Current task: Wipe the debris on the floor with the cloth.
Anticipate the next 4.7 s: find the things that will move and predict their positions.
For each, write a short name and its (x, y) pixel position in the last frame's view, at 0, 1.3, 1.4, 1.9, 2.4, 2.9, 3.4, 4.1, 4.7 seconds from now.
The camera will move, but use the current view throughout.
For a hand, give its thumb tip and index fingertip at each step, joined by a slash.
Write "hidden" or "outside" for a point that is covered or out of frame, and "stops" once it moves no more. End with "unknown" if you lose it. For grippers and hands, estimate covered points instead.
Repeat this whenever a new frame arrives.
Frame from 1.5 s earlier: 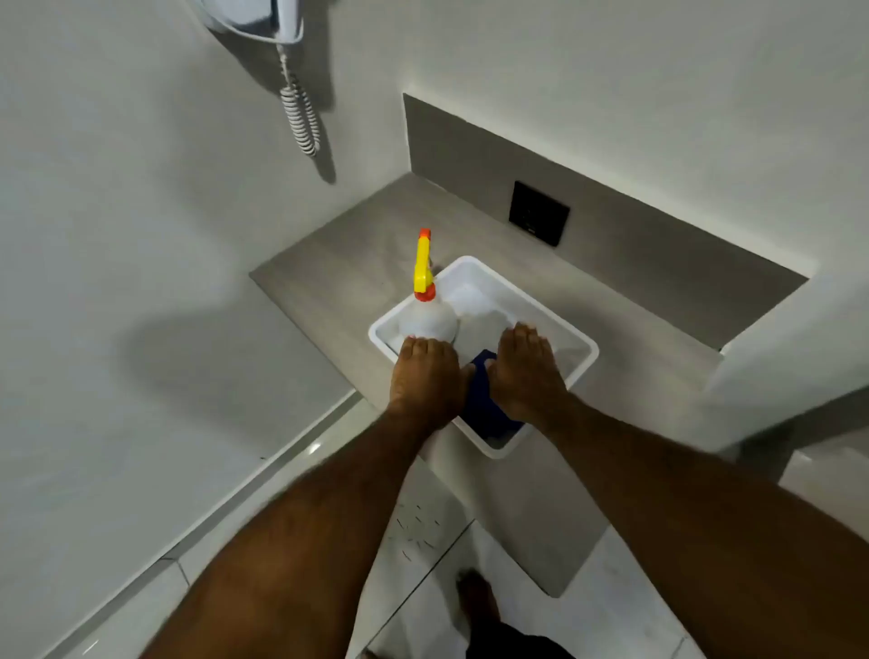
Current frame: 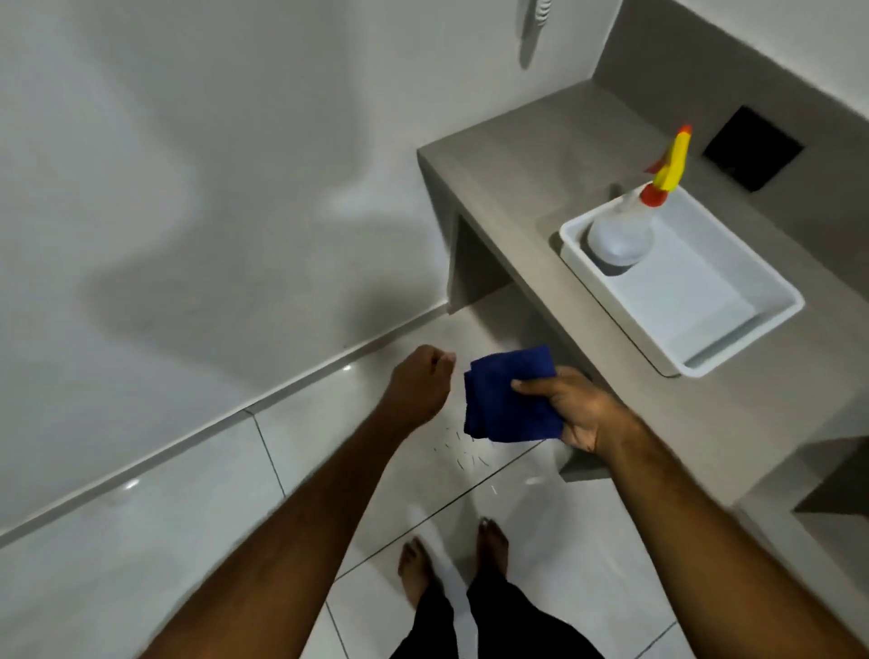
blue cloth: (512, 395) (453, 481) (448, 462) (455, 440) (467, 410) (482, 416) (501, 448) (450, 456) (445, 494)
left hand: (450, 354)/(450, 371) (428, 502)/(399, 455) (427, 502)/(398, 455) (427, 501)/(398, 455) (428, 500)/(400, 451) (429, 498)/(400, 448) (430, 499)/(399, 448) (429, 500)/(399, 448) (416, 514)/(392, 463)
right hand: (510, 387)/(509, 376) (443, 498)/(443, 476) (442, 476)/(438, 455) (456, 456)/(446, 432) (458, 423)/(460, 402) (478, 424)/(484, 406) (492, 461)/(501, 441) (438, 477)/(436, 450) (454, 509)/(438, 501)

